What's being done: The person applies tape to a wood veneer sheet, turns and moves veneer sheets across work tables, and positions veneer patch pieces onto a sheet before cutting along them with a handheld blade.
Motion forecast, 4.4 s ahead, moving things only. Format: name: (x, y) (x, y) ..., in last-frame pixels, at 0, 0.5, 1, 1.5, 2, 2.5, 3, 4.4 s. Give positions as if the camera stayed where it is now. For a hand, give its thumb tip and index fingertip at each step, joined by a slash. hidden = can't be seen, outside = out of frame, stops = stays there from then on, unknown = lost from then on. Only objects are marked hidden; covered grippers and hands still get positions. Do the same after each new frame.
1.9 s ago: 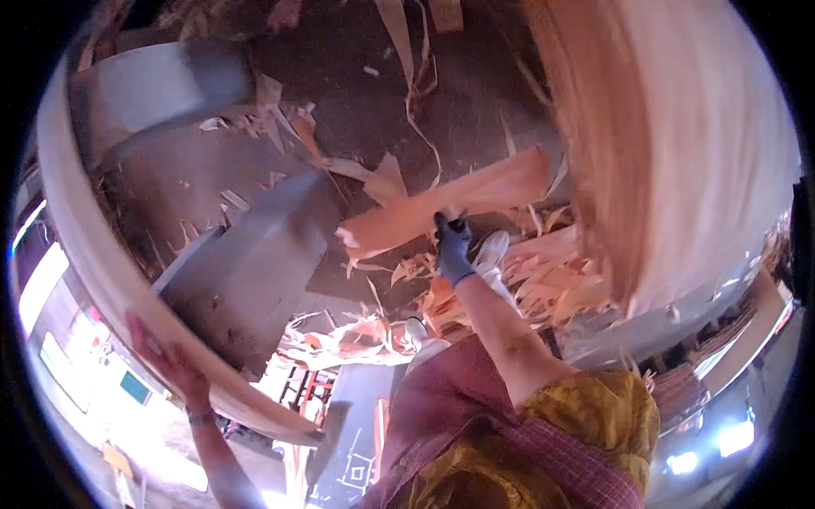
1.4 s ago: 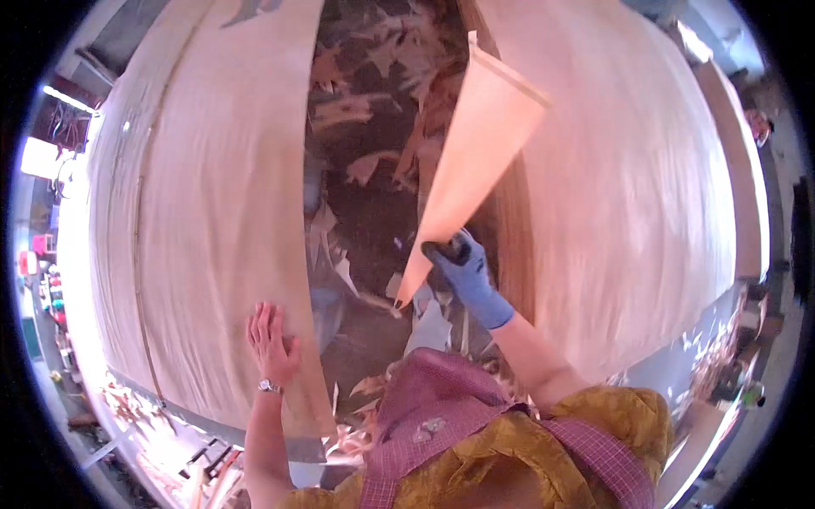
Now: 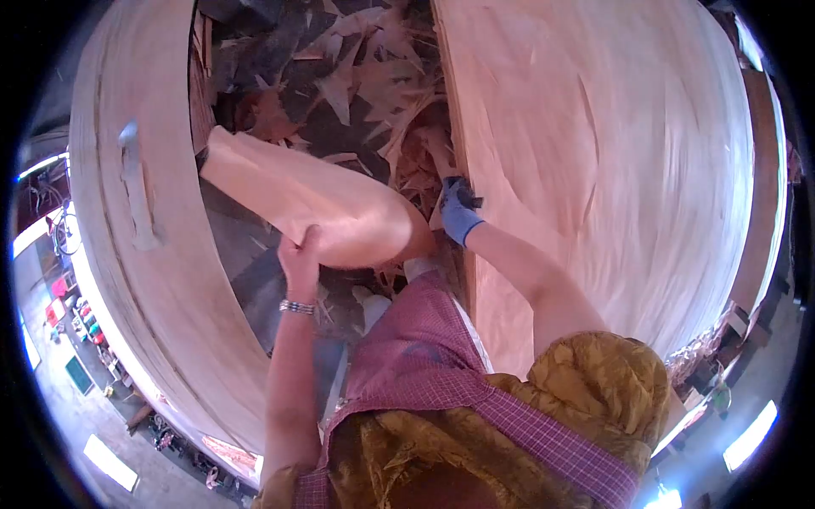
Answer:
reddish veneer patch piece: (325, 206) (209, 135) (46, 172) (73, 218) (136, 194) (151, 185) (160, 185) (159, 176)
small handheld blade: (469, 200) (343, 151) (89, 97) (79, 147) (109, 46) (97, 92) hidden (117, 121)
left hand: (315, 229)/(310, 220) (105, 207)/(99, 194) unknown
right hand: (452, 210)/(450, 197) (397, 251)/(395, 231) (90, 122)/(86, 72) (75, 157)/(86, 148) (110, 46)/(108, 45) (100, 93)/(94, 95) (125, 133)/(116, 138) (120, 125)/(110, 132)

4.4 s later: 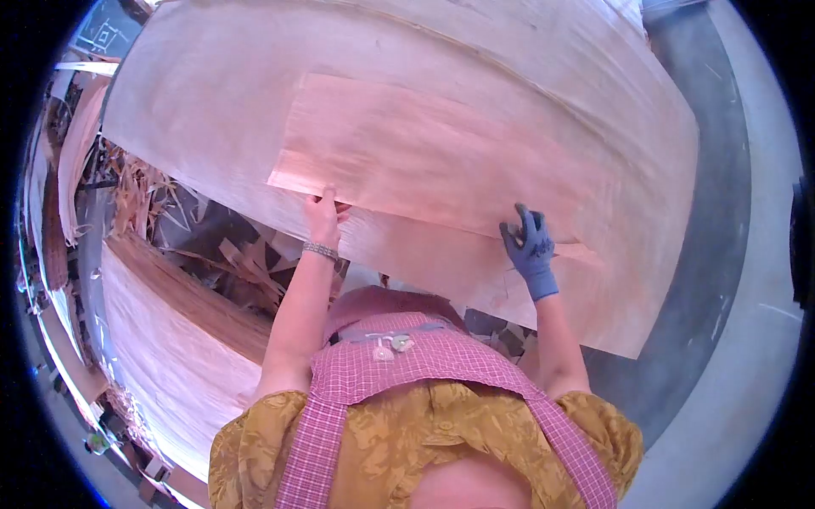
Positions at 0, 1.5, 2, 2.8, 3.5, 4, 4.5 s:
small handheld blade: (512, 232) (303, 156) (319, 187) (392, 215) (488, 226) (575, 182) (609, 150)
left hand: (332, 182)/(330, 190) (288, 171)/(286, 150) (296, 172)/(293, 147) (360, 186)/(342, 151) (410, 193)/(399, 149) (409, 196)/(399, 147) (407, 201)/(397, 150)
right hand: (503, 230)/(520, 205) (308, 175)/(319, 165) (325, 209)/(331, 197) (407, 227)/(402, 218) (509, 231)/(501, 223) (583, 181)/(579, 180) (610, 153)/(607, 148)

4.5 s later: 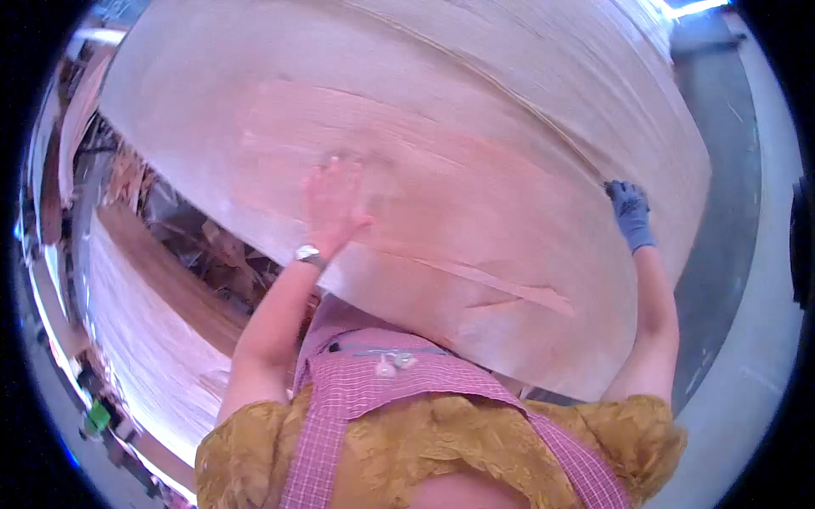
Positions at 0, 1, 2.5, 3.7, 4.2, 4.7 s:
small handheld blade: (610, 188) (282, 116) (447, 121) (456, 197) (464, 195) (463, 190)
pointed veneer offcut: hidden hidden (290, 89) (290, 89) (256, 131) (333, 207)
left hand: (365, 221)/(357, 165) (283, 148)/(257, 102) (396, 146)/(389, 98) (377, 120)/(373, 89) (259, 107)/(262, 94) (327, 219)/(331, 180)
right hand: (610, 191)/(608, 185) (286, 131)/(285, 131) (459, 132)/(459, 124) (470, 203)/(478, 197) (463, 202)/(474, 196) (460, 200)/(471, 196)

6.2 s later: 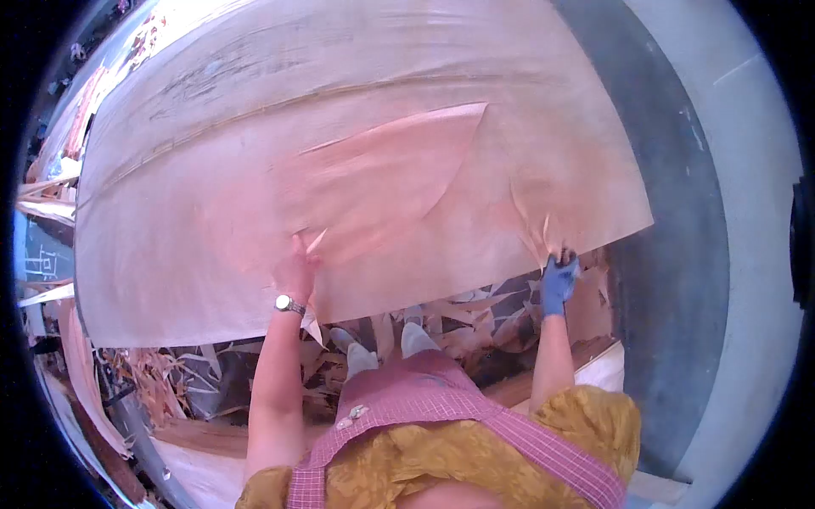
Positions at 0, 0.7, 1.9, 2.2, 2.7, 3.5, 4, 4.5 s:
small handheld blade: (562, 255) (450, 114) (528, 238) (510, 351) (419, 321) (194, 211) (103, 282) hidden
narrow veneer trimming: hidden hidden (521, 200) (522, 233) (518, 311) hidden hidden hidden
left hand: (314, 257)/(295, 235) (315, 259)/(294, 235) (316, 261)/(298, 240) (311, 257)/(295, 240) (317, 252)/(303, 241) (66, 307)/(63, 305) unknown
right hand: (556, 251)/(564, 249) (455, 121)/(454, 112) (522, 240)/(528, 231) (504, 349)/(513, 335) (531, 340)/(537, 334) (192, 210)/(194, 219) (99, 281)/(107, 289) unknown

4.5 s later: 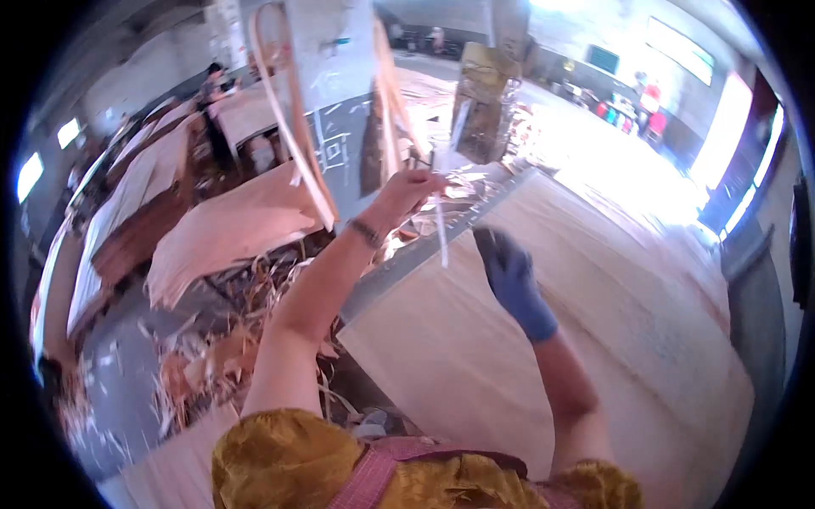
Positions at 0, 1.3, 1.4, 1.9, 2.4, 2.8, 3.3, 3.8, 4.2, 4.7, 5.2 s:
small handheld blade: (484, 239) (586, 465) outside outside outside outside outside (695, 482) (679, 482) (702, 484) (698, 495)
white tape strip: (441, 210) (517, 474) outside outside outside outside outside outside outside (687, 503) (697, 495)
left hand: (443, 183)/(443, 190) (590, 399)/(588, 403) (608, 477)/(593, 483) (621, 491)/(616, 486) (601, 506)/(613, 497) outside/(616, 502) outside outside/(675, 501) (677, 484)/(685, 477) (695, 479)/(691, 477) (691, 493)/(700, 484)
right hand: (483, 244)/(485, 234) (571, 457)/(592, 439) (588, 505)/(610, 489) outside outside outside outside (692, 486)/(688, 486) (678, 485)/(677, 487) (700, 488)/(696, 488) (696, 497)/(692, 498)

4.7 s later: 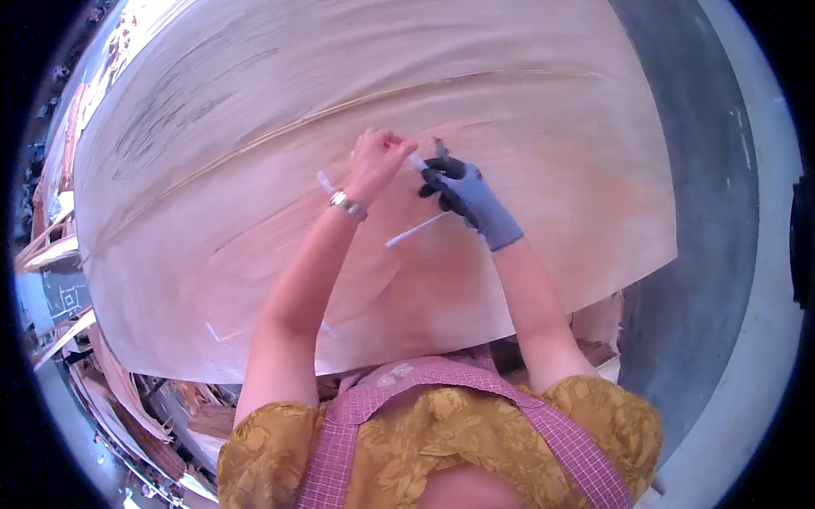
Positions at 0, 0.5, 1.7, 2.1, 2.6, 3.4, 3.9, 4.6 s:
small handheld blade: (442, 151) (511, 154) (498, 221) (307, 228) (275, 229) (343, 225) (427, 225) (394, 140)
white tape strip: (420, 227) (488, 164) (482, 231) (392, 239) (266, 252) (281, 243) (290, 238) (290, 238)
left hand: (411, 146)/(400, 147) (468, 165)/(472, 136) (445, 260)/(440, 232) (349, 277)/(336, 257) (275, 269)/(255, 251) (301, 250)/(292, 233) (306, 253)/(295, 230) (199, 248)/(178, 245)
right hand: (429, 172)/(425, 173) (497, 167)/(494, 170) (510, 233)/(509, 228) (319, 237)/(321, 226) (275, 249)/(284, 245) (348, 245)/(359, 230) (435, 237)/(438, 215) (402, 131)/(395, 120)

